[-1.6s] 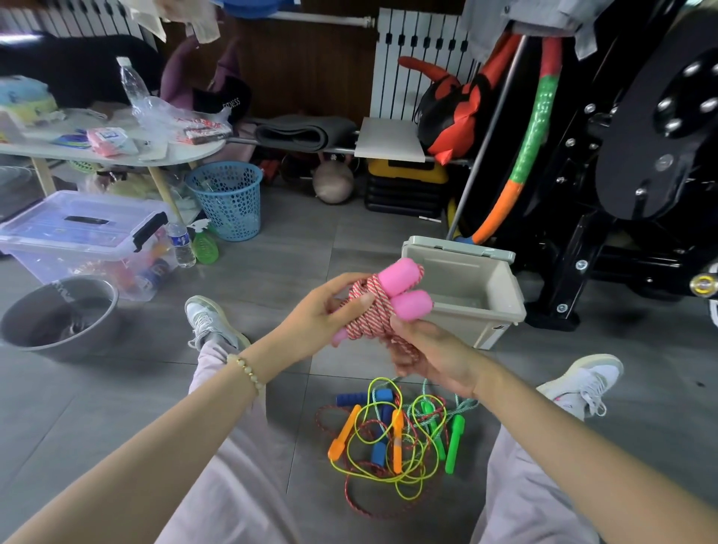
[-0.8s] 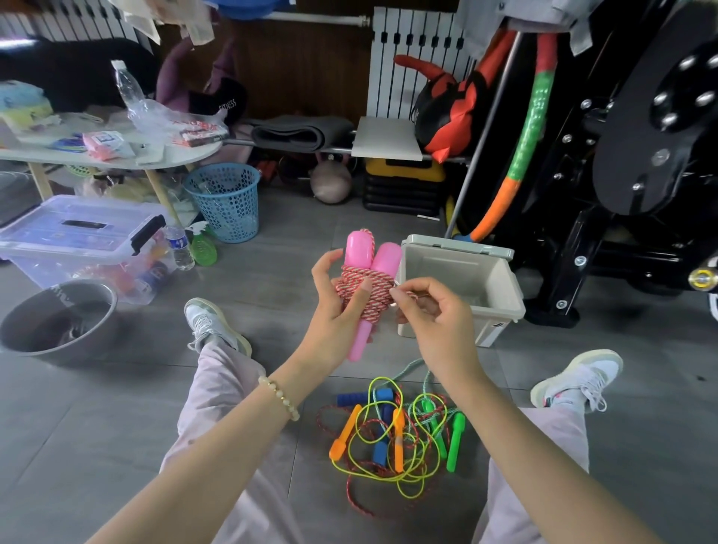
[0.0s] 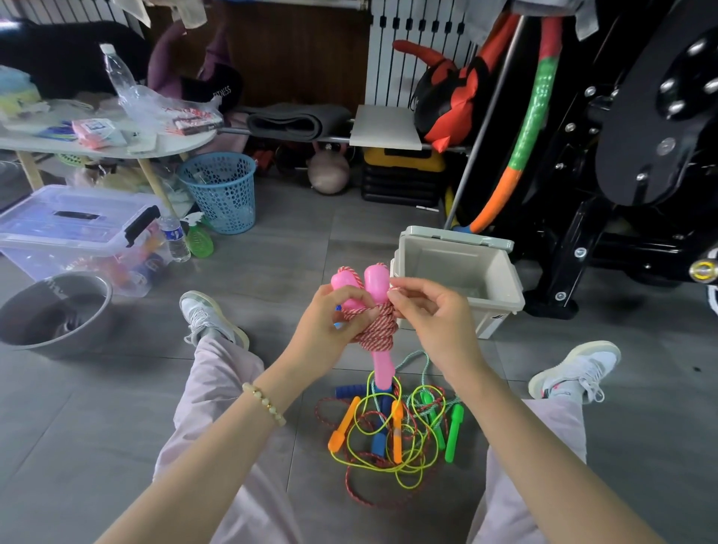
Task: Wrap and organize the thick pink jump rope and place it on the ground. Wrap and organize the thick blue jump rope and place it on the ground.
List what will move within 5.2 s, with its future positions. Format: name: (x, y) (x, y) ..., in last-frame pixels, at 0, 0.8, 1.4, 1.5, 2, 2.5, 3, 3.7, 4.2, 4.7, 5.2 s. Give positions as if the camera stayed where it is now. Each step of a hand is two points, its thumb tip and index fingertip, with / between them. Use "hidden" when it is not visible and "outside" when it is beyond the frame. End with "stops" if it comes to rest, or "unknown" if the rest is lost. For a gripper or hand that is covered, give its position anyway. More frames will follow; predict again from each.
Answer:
pink jump rope with striped cord: (374, 321) (365, 341) (362, 352) (362, 351) (350, 356) (349, 350) (339, 331) (351, 305) (353, 306) (346, 313) (348, 316)
left hand: (377, 311)/(377, 305) (367, 319)/(371, 323) (374, 315)/(361, 303) (372, 314)/(345, 282) (356, 320)/(366, 332) (355, 312)/(361, 322) (333, 291)/(357, 308) (350, 288)/(357, 291) (321, 318)/(311, 313) (331, 331)/(326, 329) (373, 378)/(370, 390)
right hand: (389, 293)/(390, 279) (380, 326)/(376, 309) (374, 326)/(375, 322) (379, 326)/(377, 321) (354, 339)/(368, 333) (353, 334)/(360, 329) (364, 326)/(359, 330) (352, 305)/(356, 303) (349, 303)/(356, 312) (349, 316)/(355, 320) (388, 368)/(384, 377)

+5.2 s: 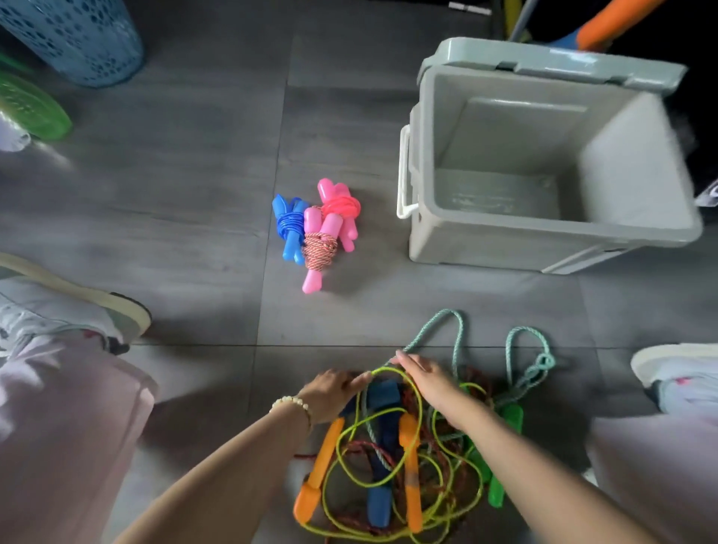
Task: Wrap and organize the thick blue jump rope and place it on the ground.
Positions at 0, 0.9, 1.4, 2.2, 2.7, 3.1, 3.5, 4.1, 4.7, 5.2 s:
thick blue-handled jump rope with red cord: (379, 396) (433, 415) hidden hidden hidden hidden hidden hidden hidden hidden
teal jump rope with green handles: (494, 415) (526, 489) outside hidden hidden hidden hidden hidden hidden hidden
left hand: (370, 373)/(366, 382) (431, 409)/(425, 436) outside unknown
right hand: (397, 354)/(389, 364) (450, 410)/(449, 404) unknown

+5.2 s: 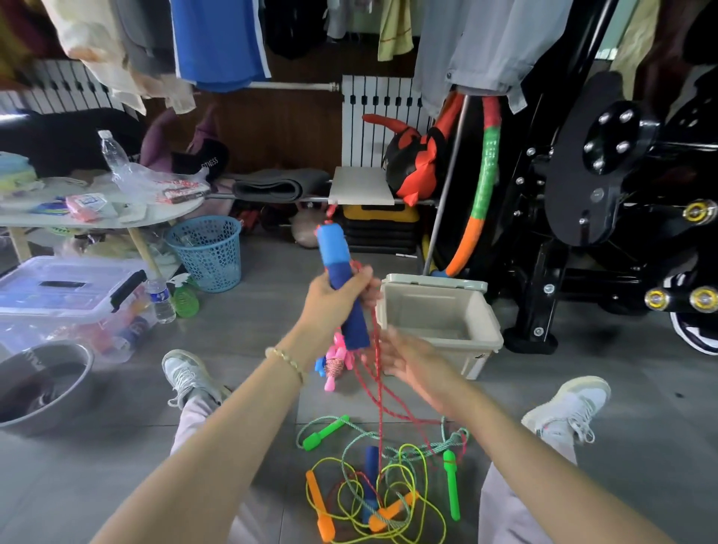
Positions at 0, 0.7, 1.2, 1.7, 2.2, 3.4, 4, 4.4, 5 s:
thick blue-handled jump rope with red cord: (342, 286) (340, 290) (358, 342) (327, 245) (361, 303) (359, 362) (356, 319) (343, 314) (358, 322)
yellow jump rope with orange handles: (374, 500) (374, 500) (374, 500) (379, 485) (376, 460) (399, 439) (374, 433) (367, 434) (386, 421)
left hand: (369, 271)/(366, 276) (365, 277)/(364, 282) (386, 332)/(385, 336) (351, 229)/(351, 230) (386, 292)/(382, 302) (383, 363)/(372, 374) (383, 317)/(374, 322) (369, 306)/(363, 310) (385, 316)/(372, 322)
right hand: (384, 327)/(364, 335) (386, 302)/(364, 308) (387, 275)/(379, 269) (379, 341)/(368, 344) (411, 270)/(384, 276) (428, 272)/(419, 271) (407, 303)/(391, 314) (380, 363)/(390, 348) (395, 319)/(410, 325)

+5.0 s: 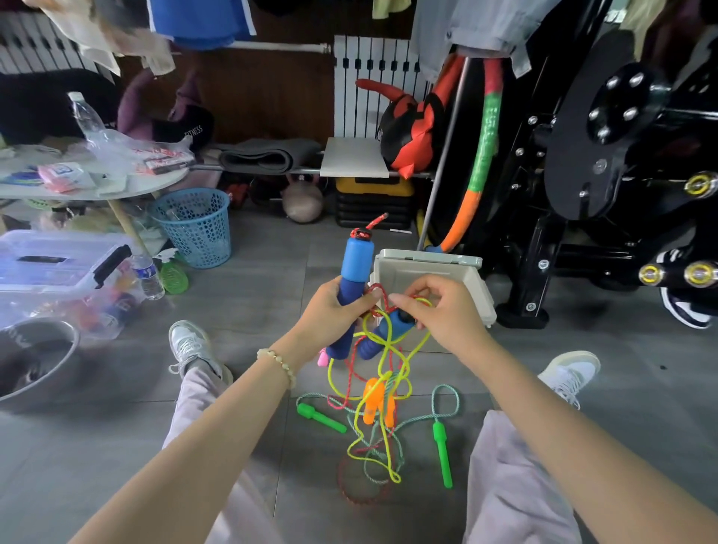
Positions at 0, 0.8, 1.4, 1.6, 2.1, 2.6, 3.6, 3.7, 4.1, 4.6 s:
thick blue-handled jump rope with red cord: (351, 297) (339, 294) (338, 298) (348, 296) (336, 318) (320, 311) (310, 301) (311, 302) (346, 329) (351, 317)
yellow jump rope with orange handles: (379, 395) (361, 401) (354, 403) (359, 414) (357, 431) (358, 434) (348, 413) (347, 413) (358, 434) (356, 431)
left hand: (379, 291)/(365, 297) (365, 277)/(360, 285) (363, 281)/(356, 292) (375, 278)/(365, 291) (355, 300)/(348, 314) (342, 286)/(336, 299) (331, 272)/(322, 291) (332, 274)/(323, 295) (381, 322)/(369, 337) (378, 304)/(369, 321)
right hand: (390, 294)/(405, 300) (375, 327)/(392, 322) (398, 310)/(385, 334) (376, 331)/(365, 344) (385, 331)/(383, 324) (391, 338)/(407, 323) (374, 357)/(373, 345) (376, 351)/(376, 347) (389, 319)/(388, 324) (385, 327)/(386, 316)

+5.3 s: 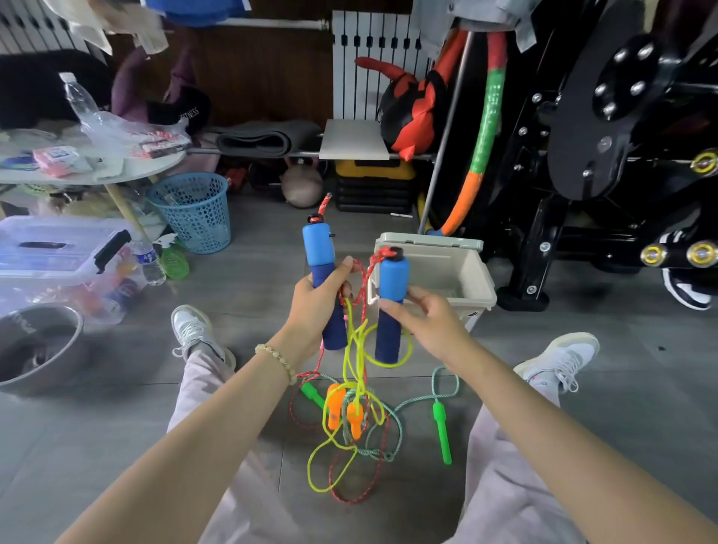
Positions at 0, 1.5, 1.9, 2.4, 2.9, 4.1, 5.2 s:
thick blue-handled jump rope with red cord: (328, 287) (346, 273) (344, 270) (348, 269) (334, 285) (391, 326) (378, 317)
yellow jump rope with orange handles: (349, 406) (334, 439) (339, 430) (341, 438) stops
left hand: (353, 261)/(348, 279) (371, 253)/(374, 260) (373, 249)/(377, 257) (370, 245)/(374, 254) (353, 259)/(362, 270) (414, 316)/(424, 314) (406, 328)/(401, 312)
right hand: (378, 303)/(376, 290) (365, 302)/(366, 304) (393, 297)/(386, 301) (397, 313)/(392, 305) (400, 310)/(396, 307) (385, 272)/(383, 234) (368, 267)/(379, 232)

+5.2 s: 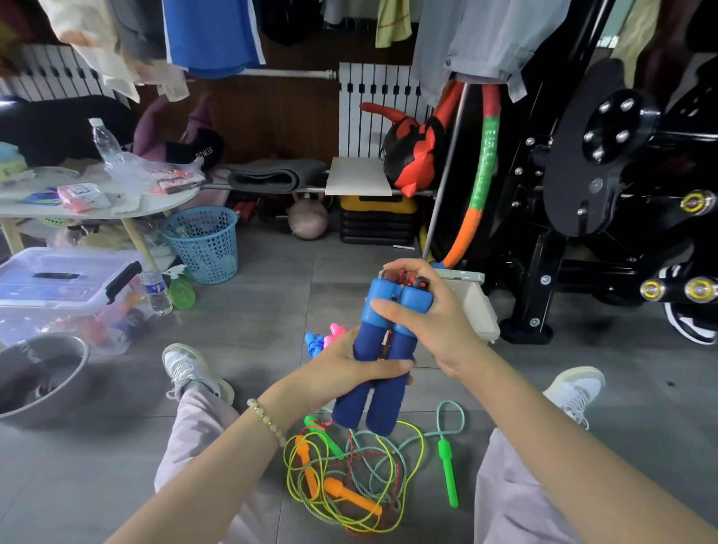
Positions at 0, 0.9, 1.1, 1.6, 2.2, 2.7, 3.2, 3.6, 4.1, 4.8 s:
thick blue-handled jump rope with red cord: (384, 354) (392, 336) (394, 332) (396, 328) (372, 289) (358, 277) (364, 284) (394, 316) (393, 303) (404, 336)
left hand: (411, 365)/(406, 349) (409, 355)/(413, 349) (406, 361)/(411, 351) (411, 366)/(409, 356) (385, 320)/(392, 321) (371, 300)/(369, 307) (368, 310)/(366, 316) (409, 342)/(385, 342) (396, 309)/(357, 317) (399, 337)/(358, 344)
right hand: (375, 306)/(385, 273) (379, 297)/(395, 257) (382, 289)/(398, 249) (384, 286)/(398, 249) (392, 295)/(352, 310) (374, 326)/(376, 318) (393, 279)/(399, 283) (374, 289)/(384, 290) (406, 282)/(403, 279) (385, 309)/(388, 303)

